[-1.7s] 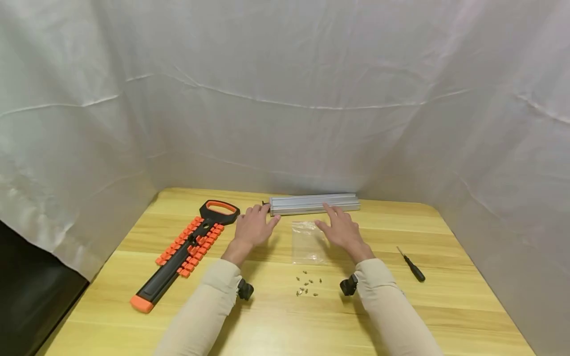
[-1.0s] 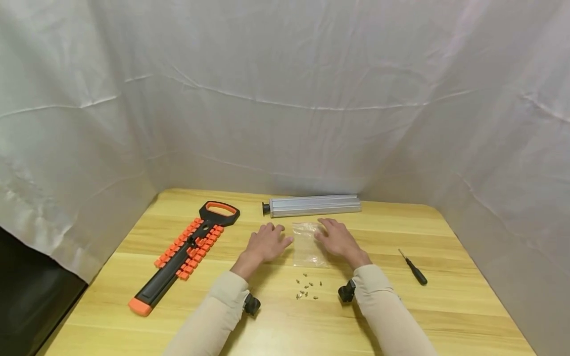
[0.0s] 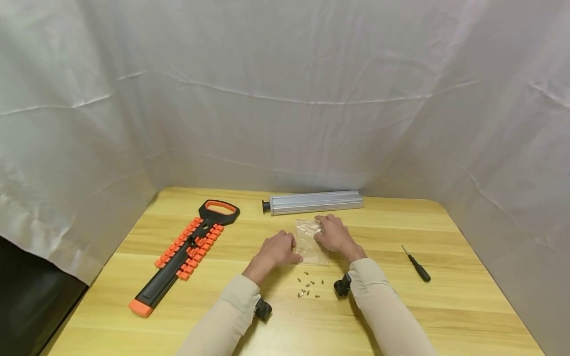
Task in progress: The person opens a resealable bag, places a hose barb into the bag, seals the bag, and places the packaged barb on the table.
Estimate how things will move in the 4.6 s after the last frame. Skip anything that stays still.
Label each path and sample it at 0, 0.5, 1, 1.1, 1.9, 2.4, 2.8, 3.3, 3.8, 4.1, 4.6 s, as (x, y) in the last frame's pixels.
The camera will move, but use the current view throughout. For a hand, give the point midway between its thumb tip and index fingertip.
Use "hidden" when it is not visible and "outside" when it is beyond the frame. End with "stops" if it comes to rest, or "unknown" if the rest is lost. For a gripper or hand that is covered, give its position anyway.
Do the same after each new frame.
clear resealable plastic bag: (310, 243) (309, 237) (306, 230) (306, 230) (302, 230) (302, 233) (302, 235) (302, 234) stops
left hand: (300, 254) (293, 247) (290, 231) (289, 228) (282, 215) (283, 217) (283, 218) (283, 219) (283, 219) (284, 218) (304, 203)
right hand: (317, 225) (319, 225) (321, 216) (322, 218) (323, 230) (323, 239) (322, 241) (322, 241) (322, 232) (322, 224) (318, 217)

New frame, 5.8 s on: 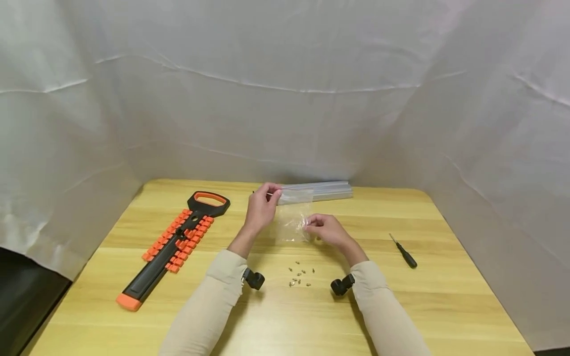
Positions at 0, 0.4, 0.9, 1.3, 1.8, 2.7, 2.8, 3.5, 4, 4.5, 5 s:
clear resealable plastic bag: (293, 217) (296, 218) (295, 221) (296, 226) (294, 228) (296, 222) (297, 222) (302, 226) stops
left hand: (282, 190) (275, 203) (274, 220) (276, 237) (277, 232) (294, 217) (297, 216) (304, 223) (304, 223) (302, 223) (300, 223)
right hand: (306, 228) (313, 223) (316, 216) (315, 219) (308, 217) (300, 222) (302, 220) (305, 222) (303, 220) (303, 222) (303, 225)

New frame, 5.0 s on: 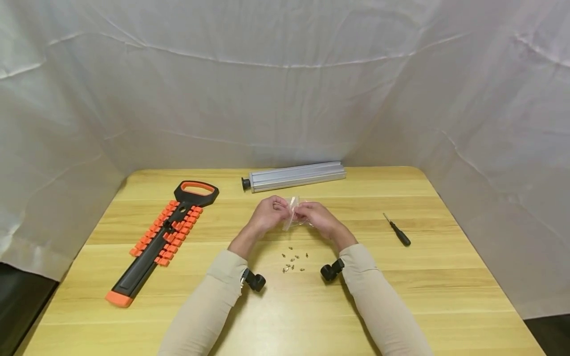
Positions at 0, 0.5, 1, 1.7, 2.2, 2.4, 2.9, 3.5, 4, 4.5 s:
small metal hose barb: (284, 255) (284, 255) (284, 255) (284, 255) (284, 255) (284, 255) (284, 255) (284, 255) (284, 255) (279, 230)
left hand: (291, 210) (277, 200) (281, 210) (281, 218) (282, 216) (282, 213) (281, 231) (286, 254) (285, 256) (280, 231)

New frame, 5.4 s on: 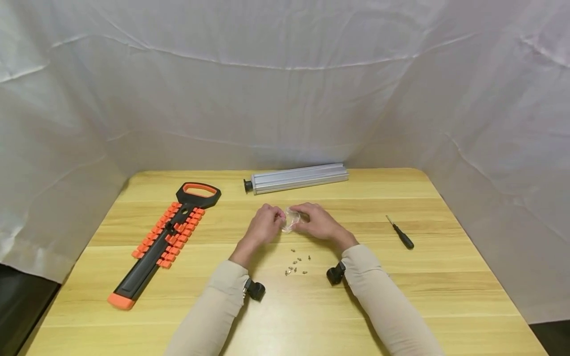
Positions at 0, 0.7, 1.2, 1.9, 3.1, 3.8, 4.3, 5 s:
small metal hose barb: (293, 250) (293, 250) (293, 250) (293, 251) (283, 234) (279, 226) (285, 221) hidden
left hand: (286, 219) (285, 224) (290, 237) (295, 252) (285, 239) (281, 225) (285, 217) (286, 219)

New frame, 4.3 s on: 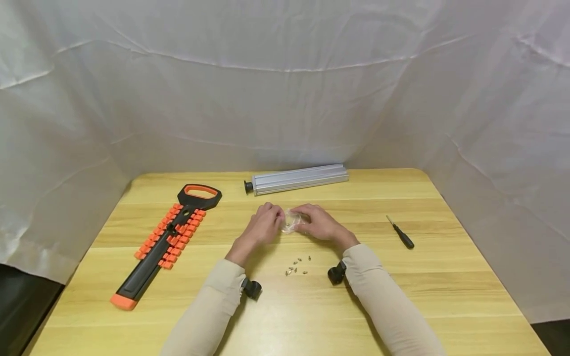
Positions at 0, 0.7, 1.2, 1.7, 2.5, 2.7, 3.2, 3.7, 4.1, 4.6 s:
small metal hose barb: (287, 273) (287, 273) (287, 273) (287, 273) (286, 272) (286, 268) (283, 242) (286, 225) hidden hidden
left hand: (285, 218) (285, 219) (285, 236) (289, 262) (289, 275) (289, 266) (284, 241) (286, 222) stops

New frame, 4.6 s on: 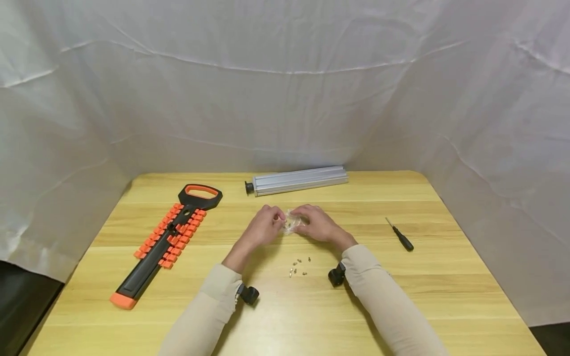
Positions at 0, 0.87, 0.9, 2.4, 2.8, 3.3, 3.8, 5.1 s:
small metal hose barb: (291, 269) (291, 269) (291, 269) (286, 247) (283, 228) (286, 221) hidden hidden
left hand: (286, 221) (291, 259) (291, 260) (289, 249) (286, 228) (286, 221) (284, 223) (291, 269)

